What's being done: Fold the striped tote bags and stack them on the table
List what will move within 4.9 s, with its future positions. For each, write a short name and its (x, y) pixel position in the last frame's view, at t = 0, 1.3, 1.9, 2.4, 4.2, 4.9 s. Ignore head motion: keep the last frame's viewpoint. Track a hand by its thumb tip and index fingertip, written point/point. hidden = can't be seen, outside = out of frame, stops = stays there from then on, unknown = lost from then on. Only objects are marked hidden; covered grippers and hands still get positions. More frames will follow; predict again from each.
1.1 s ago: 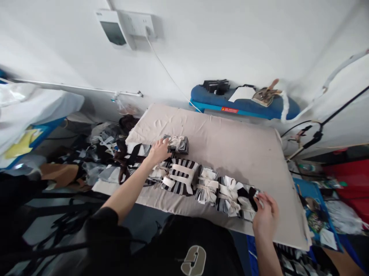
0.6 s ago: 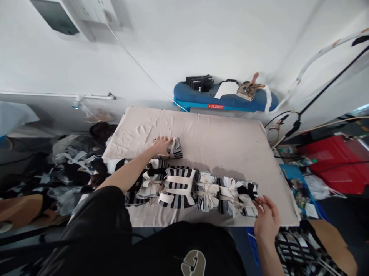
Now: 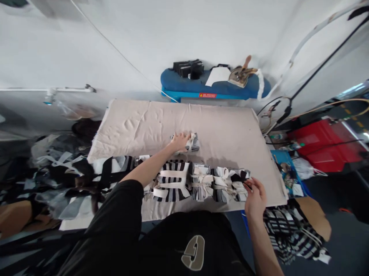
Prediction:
small striped bag bundle with cream ties: (186, 142) (186, 142) (186, 142) (186, 142) (191, 141) (203, 144)
small striped bag bundle with cream ties: (202, 182) (202, 182) (199, 175) (200, 174) (215, 131) (222, 127)
left hand: (187, 149)/(190, 132) (203, 167)/(198, 162) (199, 182)/(192, 170) (197, 184)/(191, 174) (184, 137)/(185, 142) (174, 183)/(170, 175)
right hand: (253, 183)/(254, 180) (205, 171)/(206, 166) (205, 171)/(202, 169) (207, 170)/(203, 170) (214, 135)/(210, 136) unknown

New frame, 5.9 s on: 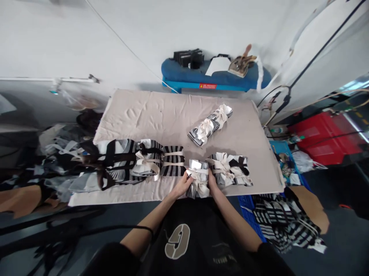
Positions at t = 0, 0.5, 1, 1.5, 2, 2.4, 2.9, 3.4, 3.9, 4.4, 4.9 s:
wide striped bag bundle with cream straps: (198, 178) (198, 176) (199, 176) (197, 175) (196, 169) stops
striped bag bundle with cream ties and tag: (173, 161) (176, 161) (175, 160) (173, 158) (178, 169) stops
left hand: (193, 177)/(194, 170) (175, 162)/(168, 156) unknown
right hand: (207, 167)/(204, 171) (201, 170)/(205, 167) (203, 170)/(204, 166) (201, 170)/(201, 167) (200, 164)/(200, 162) (201, 164)/(200, 163) (200, 165)/(200, 163) (201, 168)/(201, 161) (183, 177)/(179, 175) (183, 176)/(178, 171) (183, 173)/(179, 164)

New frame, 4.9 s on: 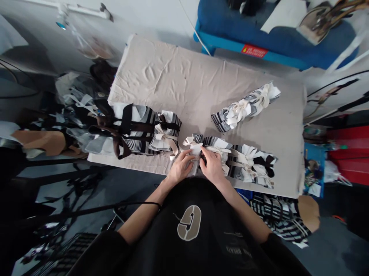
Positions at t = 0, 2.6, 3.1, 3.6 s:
striped bag bundle with cream ties and tag: (195, 152) (256, 209) (263, 199) (204, 200)
left hand: (191, 162)/(194, 158) outside (240, 254)/(292, 253) (188, 206)/(193, 177)

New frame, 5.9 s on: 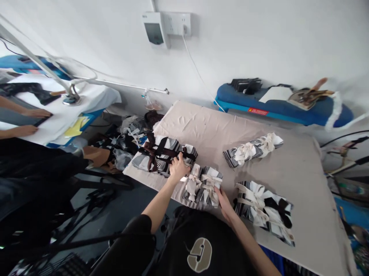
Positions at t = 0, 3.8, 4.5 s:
small striped bag bundle with cream ties: (240, 154) (261, 203) (263, 203)
small striped bag bundle with cream ties: (269, 143) (291, 145) (292, 162)
left hand: (188, 168)/(180, 154) (278, 163)/(277, 154) (267, 165)/(278, 147)
right hand: (214, 187)/(212, 184) (284, 215)/(271, 209) (293, 226)/(286, 221)

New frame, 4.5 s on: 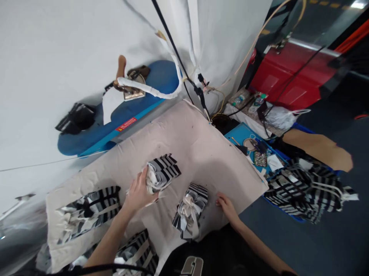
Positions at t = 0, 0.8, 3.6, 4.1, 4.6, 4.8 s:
small striped bag bundle with cream ties: (191, 209) (191, 212) (176, 238) stops
small striped bag bundle with cream ties: (162, 172) (178, 187) (164, 206) stops
left hand: (157, 189)/(147, 166) (176, 202)/(164, 182) unknown
right hand: (218, 200)/(216, 196) (206, 199)/(203, 202) (188, 232)/(187, 224) (193, 232)/(194, 222) (168, 267)/(170, 259) outside

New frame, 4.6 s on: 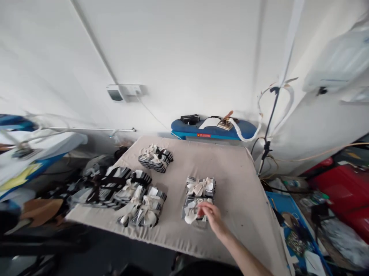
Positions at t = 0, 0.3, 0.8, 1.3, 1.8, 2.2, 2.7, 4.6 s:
black smartphone: hidden (158, 244) (158, 225) (172, 199) (167, 212) (145, 274) outside hidden
right hand: (201, 206)/(196, 209) (153, 220)/(144, 251) (163, 211)/(149, 234) (177, 189)/(165, 202) (170, 200)/(161, 219) outside outside (76, 198)/(79, 201)

